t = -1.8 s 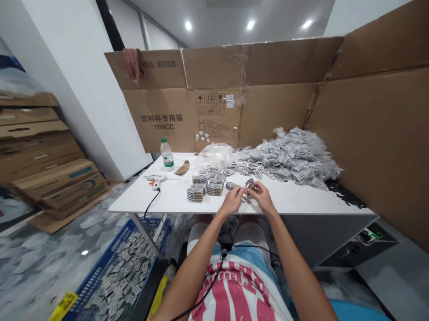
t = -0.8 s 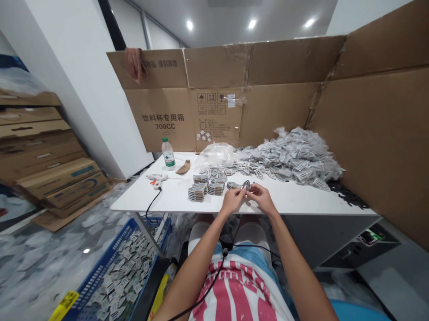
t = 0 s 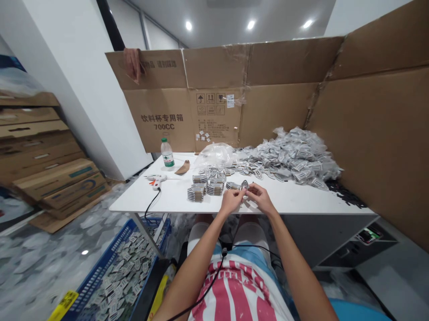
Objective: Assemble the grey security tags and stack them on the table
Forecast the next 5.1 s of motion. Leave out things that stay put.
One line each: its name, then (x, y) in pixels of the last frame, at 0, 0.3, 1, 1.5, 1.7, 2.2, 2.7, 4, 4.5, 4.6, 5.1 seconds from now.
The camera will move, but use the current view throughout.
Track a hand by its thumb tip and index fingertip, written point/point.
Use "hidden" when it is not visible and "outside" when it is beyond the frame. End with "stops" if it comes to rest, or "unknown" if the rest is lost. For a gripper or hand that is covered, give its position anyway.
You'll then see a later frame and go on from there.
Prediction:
grey security tag: (244, 185) (243, 187) (241, 189) (240, 190) (240, 188) (238, 185) (237, 186) (232, 184) stops
left hand: (246, 189)/(244, 202) (247, 191)/(242, 201) (246, 192)/(242, 197) (243, 188)/(241, 193) (241, 187)/(239, 196) (246, 196)/(238, 201) (247, 199)/(237, 202) (248, 198)/(239, 202) (243, 195)/(243, 190) (243, 194)/(242, 188) (244, 189)/(243, 186)
right hand: (246, 192)/(247, 191) (247, 192)/(246, 191) (246, 192)/(246, 189) (243, 195)/(244, 193) (244, 190)/(245, 189) (237, 184)/(238, 185) (235, 186)/(237, 186) (245, 180)/(245, 181) (255, 179)/(257, 179) (255, 179)/(257, 179) (259, 180)/(256, 178)

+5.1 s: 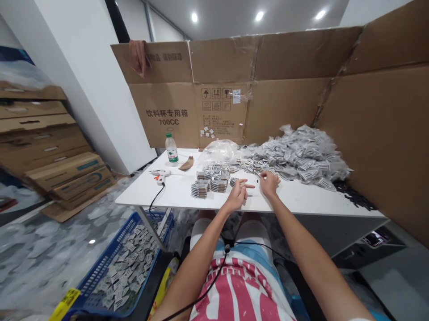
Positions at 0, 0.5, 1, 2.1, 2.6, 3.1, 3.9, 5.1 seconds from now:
grey security tag: (263, 176) (260, 180) (256, 187) (257, 192) (257, 192) (257, 194) (256, 195) (246, 187)
left hand: (248, 186)/(247, 183) (251, 189)/(251, 193) (248, 189)/(250, 198) (256, 194)/(253, 204) (256, 194)/(251, 205) (257, 196)/(253, 207) (259, 199)/(249, 209) (251, 189)/(247, 197)
right hand: (263, 178)/(260, 176) (267, 179)/(265, 176) (260, 188)/(255, 182) (260, 183)/(258, 184) (260, 185)/(252, 186) (257, 186)/(251, 187) (255, 188)/(251, 188) (251, 193)/(250, 190)

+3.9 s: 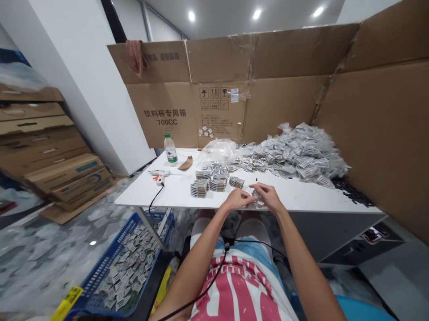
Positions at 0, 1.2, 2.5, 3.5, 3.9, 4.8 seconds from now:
grey security tag: (255, 193) (245, 186) (241, 182) (243, 180) (237, 178) (237, 178)
left hand: (258, 198)/(249, 208) (250, 187)/(246, 196) (247, 189)/(241, 198) (248, 190)/(243, 198) (242, 189)/(238, 196) (243, 188)/(247, 197)
right hand: (254, 187)/(250, 187) (251, 192)/(250, 189) (240, 182)/(240, 181) (242, 184)/(241, 178) (263, 173)/(261, 174) (277, 174)/(279, 176)

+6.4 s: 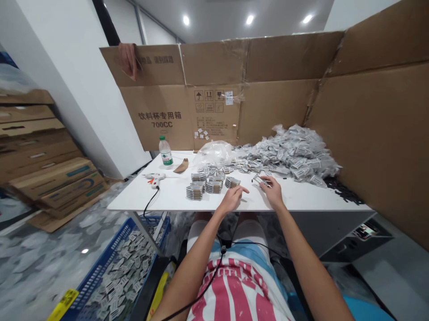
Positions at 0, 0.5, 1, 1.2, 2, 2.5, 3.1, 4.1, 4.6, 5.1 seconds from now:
grey security tag: (259, 179) (256, 184) (256, 185) (256, 185) (256, 186) (256, 187) (255, 186) (252, 196) stops
left hand: (242, 188)/(248, 192) (243, 188)/(247, 185) (243, 187)/(248, 193) (241, 190)/(245, 194) (248, 192)/(254, 192) (247, 191)/(250, 200) (243, 194)/(248, 194) (248, 196)/(248, 206) (253, 198)/(250, 206) (253, 197)/(246, 205)
right hand: (260, 182)/(261, 179) (260, 185)/(260, 183) (260, 185)/(260, 183) (259, 185)/(259, 184) (260, 186)/(259, 184) (259, 186)/(259, 184) (259, 186)/(258, 184) (254, 193)/(252, 192) stops

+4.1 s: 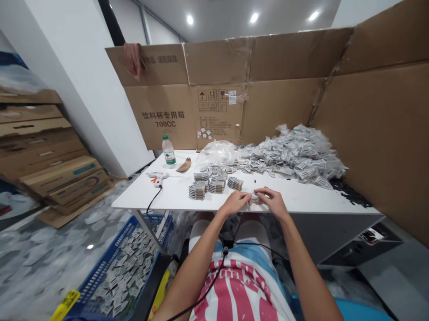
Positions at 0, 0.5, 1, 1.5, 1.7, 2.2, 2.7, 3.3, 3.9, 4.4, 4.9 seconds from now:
grey security tag: (255, 196) (256, 196) (256, 195) (255, 196) (254, 195) (251, 189) (246, 190) (247, 186) (229, 178) stops
left hand: (251, 196)/(251, 207) (256, 198)/(253, 206) (256, 197)/(249, 206) (257, 201)/(252, 204) (257, 201)/(252, 205) (253, 194)/(249, 198) (250, 193)/(250, 195) (246, 188)/(248, 196) (249, 196)/(251, 198) stops
right hand: (257, 194)/(255, 192) (259, 195)/(256, 191) (259, 195)/(256, 191) (258, 196)/(255, 192) (257, 196)/(254, 192) (254, 198)/(255, 194) (250, 197)/(253, 197) (252, 193)/(252, 191) (224, 178)/(225, 179) stops

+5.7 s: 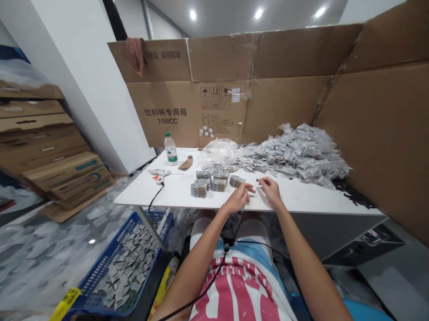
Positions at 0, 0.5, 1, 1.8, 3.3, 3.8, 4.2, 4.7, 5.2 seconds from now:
grey security tag: hidden hidden hidden (261, 193) (260, 195) (254, 197) (246, 188) (243, 185) (250, 174)
left hand: (249, 192)/(253, 189) (253, 192)/(255, 193) (255, 193)/(249, 198) (250, 192)/(247, 200) (258, 198)/(249, 200) (256, 204)/(248, 207) (252, 191)/(250, 196) (249, 187)/(248, 192) (250, 187)/(247, 197)
right hand: (260, 180)/(259, 182) (269, 176)/(267, 176) (273, 176)/(271, 176) (267, 188)/(266, 189) (265, 191)/(263, 192) (257, 193)/(257, 188) (251, 201)/(254, 197) (249, 195)/(247, 193) (250, 175)/(250, 176)

